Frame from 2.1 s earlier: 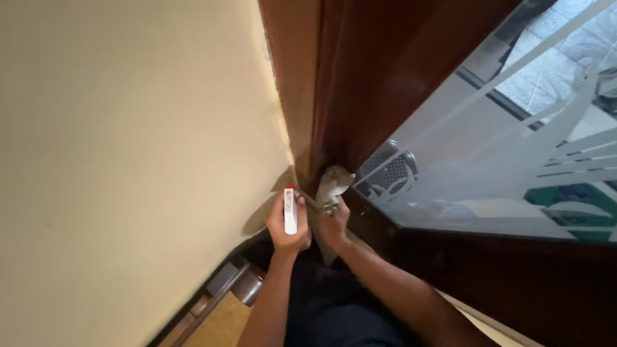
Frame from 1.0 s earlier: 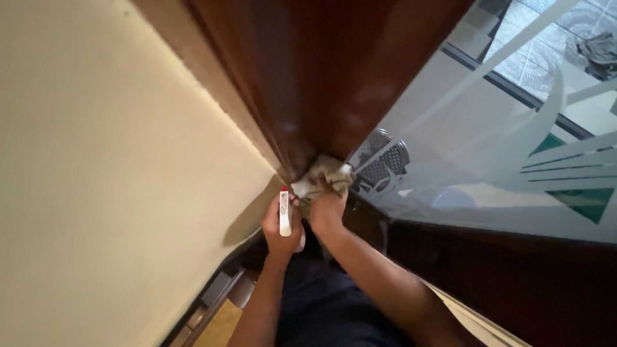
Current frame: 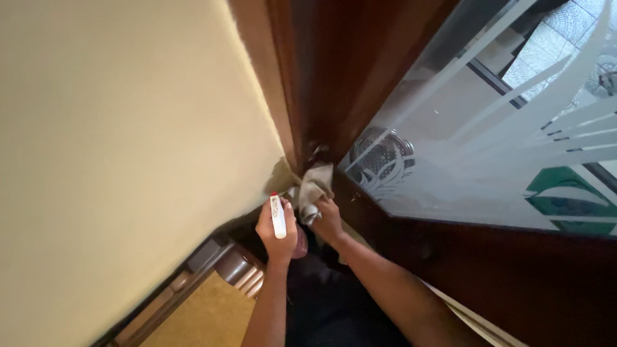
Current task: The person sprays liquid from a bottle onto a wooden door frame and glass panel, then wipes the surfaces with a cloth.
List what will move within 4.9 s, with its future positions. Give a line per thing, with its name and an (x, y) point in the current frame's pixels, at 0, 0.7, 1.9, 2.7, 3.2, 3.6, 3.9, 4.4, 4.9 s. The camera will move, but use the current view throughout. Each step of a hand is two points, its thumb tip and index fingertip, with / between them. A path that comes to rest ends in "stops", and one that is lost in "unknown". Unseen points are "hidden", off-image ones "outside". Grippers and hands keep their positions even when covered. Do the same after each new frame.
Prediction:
pink spray bottle with white trigger head: (282, 223) (283, 225) (291, 223) (294, 225) (296, 220) (300, 229) (306, 242) (313, 244) (342, 232)
beige cleaning cloth: (314, 189) (319, 165) (323, 180) (324, 176) (320, 170) (321, 181) (318, 202) (336, 233) (362, 227)
left hand: (287, 205)/(284, 200) (287, 207)/(281, 202) (299, 208)/(294, 201) (304, 209)/(298, 202) (307, 207)/(302, 201) (310, 214)/(305, 206) (317, 226)/(313, 217) (323, 229)/(322, 225) (354, 222)/(352, 214)
right hand: (307, 212)/(308, 202) (315, 165)/(314, 159) (322, 172)/(320, 167) (333, 168)/(327, 167) (320, 160)/(312, 157) (308, 182)/(310, 177) (318, 222)/(312, 206) (340, 255)/(339, 242) (363, 229)/(360, 224)

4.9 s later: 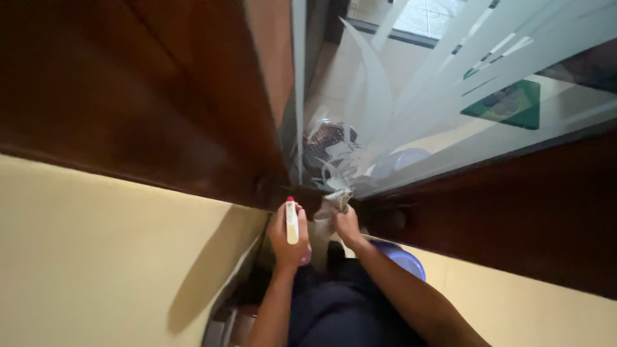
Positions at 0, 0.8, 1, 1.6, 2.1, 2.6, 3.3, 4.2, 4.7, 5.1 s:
pink spray bottle with white trigger head: (293, 227) (267, 226) (258, 232) (239, 256) (243, 272) (246, 270) (249, 264) (258, 261) (258, 265) (282, 264)
beige cleaning cloth: (332, 208) (317, 175) (310, 180) (279, 191) (276, 170) (234, 130) (266, 135) (256, 117) (298, 199) (286, 198)
left hand: (301, 212)/(295, 204) (278, 208)/(269, 192) (265, 208)/(261, 202) (239, 227)/(228, 224) (235, 244)/(223, 241) (240, 244)/(228, 239) (244, 239)/(227, 233) (256, 241)/(241, 226) (268, 241)/(255, 231) (297, 243)/(284, 231)
right hand: (333, 210)/(329, 206) (335, 167)/(312, 156) (332, 172)/(310, 162) (281, 224)/(277, 205) (303, 146)/(283, 138) (235, 156)/(222, 144) (268, 168)/(264, 155) (259, 169)/(255, 149) (309, 180)/(292, 196) (310, 167)/(281, 179)

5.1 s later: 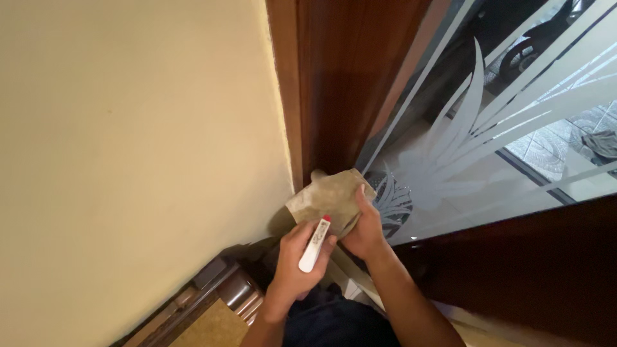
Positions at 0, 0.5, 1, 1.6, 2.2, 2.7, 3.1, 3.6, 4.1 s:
pink spray bottle with white trigger head: (312, 249) (303, 249) (307, 232) (324, 196) (319, 174) (305, 157) (297, 134) (339, 108) (341, 85)
beige cleaning cloth: (330, 200) (334, 202) (336, 202) (383, 184) (447, 55) outside outside outside outside
left hand: (333, 238)/(327, 223) (320, 237)/(314, 218) (323, 211)/(314, 199) (357, 182)/(350, 160) (363, 154)/(358, 122) (357, 134)/(355, 100) (355, 111)/(359, 66) (445, 42)/outside outside
right hand: (363, 185)/(333, 183) (366, 189)/(338, 185) (339, 219)/(324, 206) (402, 194)/(391, 175) (371, 107)/(419, 48) outside outside outside unknown

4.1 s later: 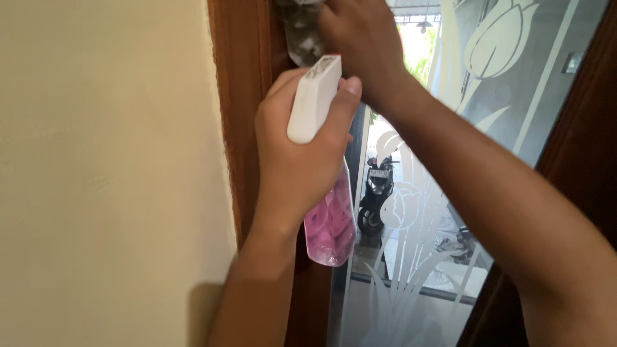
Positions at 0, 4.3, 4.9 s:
pink spray bottle with white trigger head: (325, 169) (344, 141) (336, 127)
left hand: (355, 85)/(345, 74) (368, 37)/(371, 38) (351, 39)/(337, 17)

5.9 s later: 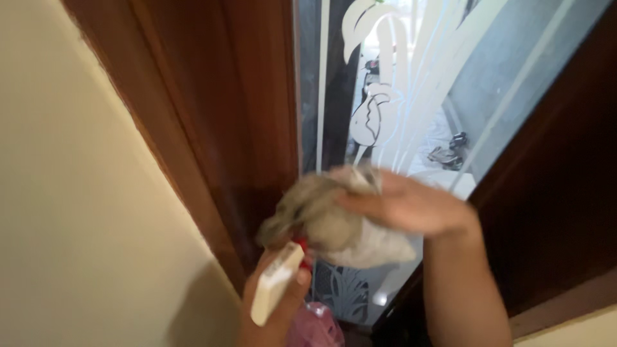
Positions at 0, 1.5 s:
beige cleaning cloth: (335, 220) (361, 264)
left hand: (309, 265)/(302, 240) (308, 277)/(297, 263)
right hand: (338, 202)/(313, 209) (375, 239)/(337, 232)

